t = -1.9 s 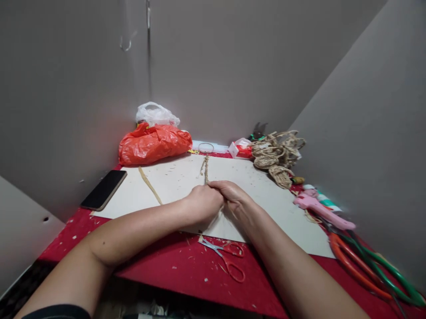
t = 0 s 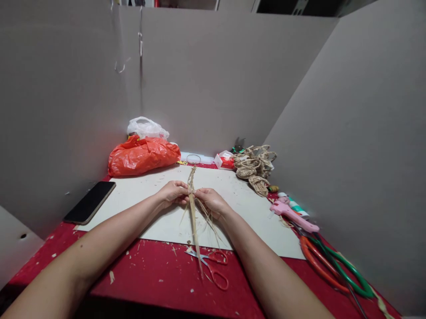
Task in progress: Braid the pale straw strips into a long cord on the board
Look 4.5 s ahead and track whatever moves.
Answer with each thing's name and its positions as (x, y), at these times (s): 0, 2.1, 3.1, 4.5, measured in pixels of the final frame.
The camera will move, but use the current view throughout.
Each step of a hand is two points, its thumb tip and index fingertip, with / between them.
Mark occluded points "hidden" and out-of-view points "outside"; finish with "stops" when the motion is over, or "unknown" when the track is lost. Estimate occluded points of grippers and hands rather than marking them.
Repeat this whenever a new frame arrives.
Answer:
pale straw strip: (194, 228) (148, 190) (137, 205) (137, 205)
left hand: (193, 192)/(189, 190) (160, 170)/(161, 169) (199, 195)/(199, 198) (201, 192)/(196, 195)
right hand: (191, 192)/(193, 198) (199, 194)/(204, 199) stops

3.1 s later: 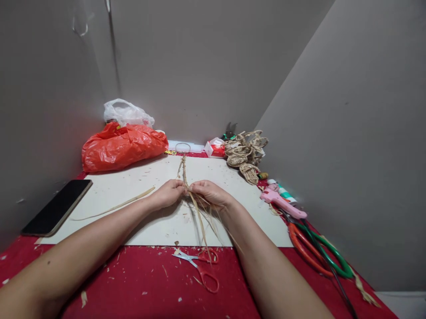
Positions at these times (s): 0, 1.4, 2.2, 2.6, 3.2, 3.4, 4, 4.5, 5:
left hand: (186, 191)/(186, 195) (188, 188)/(183, 191) (186, 191)/(183, 197) (186, 192)/(183, 195) (190, 187)/(184, 193) (189, 187)/(183, 193) (188, 192)/(180, 196) (180, 190)/(177, 197) unknown
right hand: (187, 189)/(194, 194) (186, 192)/(192, 193) (189, 190)/(198, 196) (183, 193)/(188, 202) (189, 179)/(194, 190) (183, 181)/(189, 194) (183, 188)/(196, 197) (181, 188)/(189, 196) (178, 189)/(191, 196)

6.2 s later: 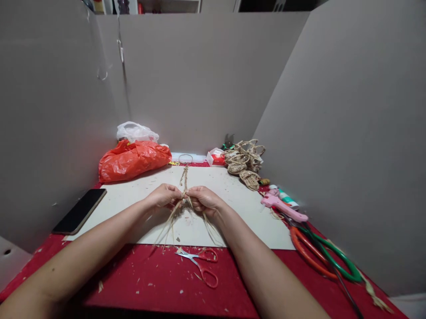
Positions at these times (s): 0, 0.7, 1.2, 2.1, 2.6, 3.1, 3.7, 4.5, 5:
pale straw strip: (167, 222) (179, 229) (180, 225) (179, 229) (131, 171) (152, 193) (173, 214) (188, 229) (188, 229)
left hand: (186, 196)/(180, 198) (185, 197)/(180, 199) (183, 197)/(180, 199) (183, 194)/(181, 197) (125, 137)/(144, 144) unknown

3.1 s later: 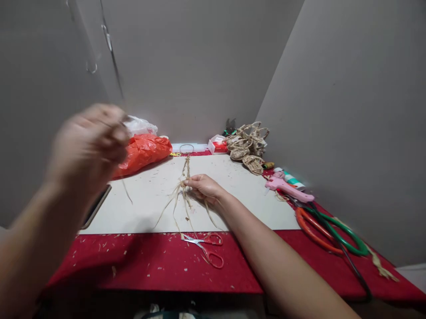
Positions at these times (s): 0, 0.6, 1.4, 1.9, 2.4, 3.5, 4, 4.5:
pale straw strip: (154, 186) (175, 204) (191, 217) (191, 217) (198, 212) (205, 209) (208, 217) hidden
right hand: (183, 183)/(187, 187) (185, 179)/(190, 184) (185, 181)/(190, 185) (183, 181)/(191, 185) (186, 181)/(192, 185) (183, 183)/(187, 188) (192, 184)/(194, 190) (187, 195)/(187, 201)

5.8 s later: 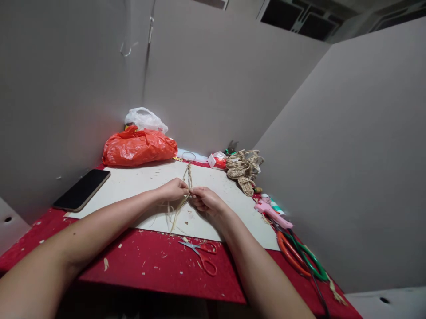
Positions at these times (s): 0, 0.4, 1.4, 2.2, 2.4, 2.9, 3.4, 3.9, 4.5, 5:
left hand: (189, 193)/(185, 198) (190, 208)/(191, 208) (191, 193)/(190, 199) (190, 193)/(189, 197) (190, 193)/(189, 195) (189, 187)/(187, 190) (190, 187)/(186, 188) (194, 189)/(190, 191) (189, 193)/(186, 197) (191, 193)/(186, 195)
right hand: (190, 193)/(197, 197) (188, 193)/(195, 196) (192, 195)/(194, 200) (200, 194)/(197, 199) (214, 190)/(209, 192) (199, 185)/(202, 187) (193, 190)/(193, 189) (192, 191)/(195, 192) stops

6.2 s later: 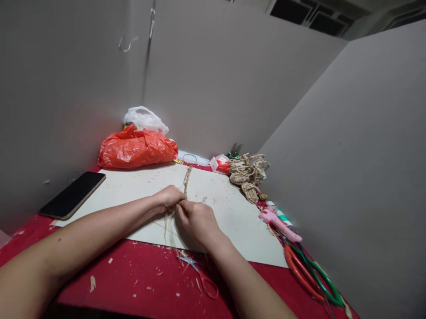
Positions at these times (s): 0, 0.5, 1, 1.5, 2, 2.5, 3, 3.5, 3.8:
braided straw cord: (186, 186) (190, 186) (191, 188) (190, 186) (192, 187) stops
left hand: (187, 200)/(181, 201) (192, 196)/(188, 202) (191, 197)/(188, 203) (190, 197)/(184, 202) (192, 200)/(188, 206) (194, 199)/(189, 205) (188, 202)/(188, 206) (197, 211)/(200, 195) (194, 193)/(194, 200)

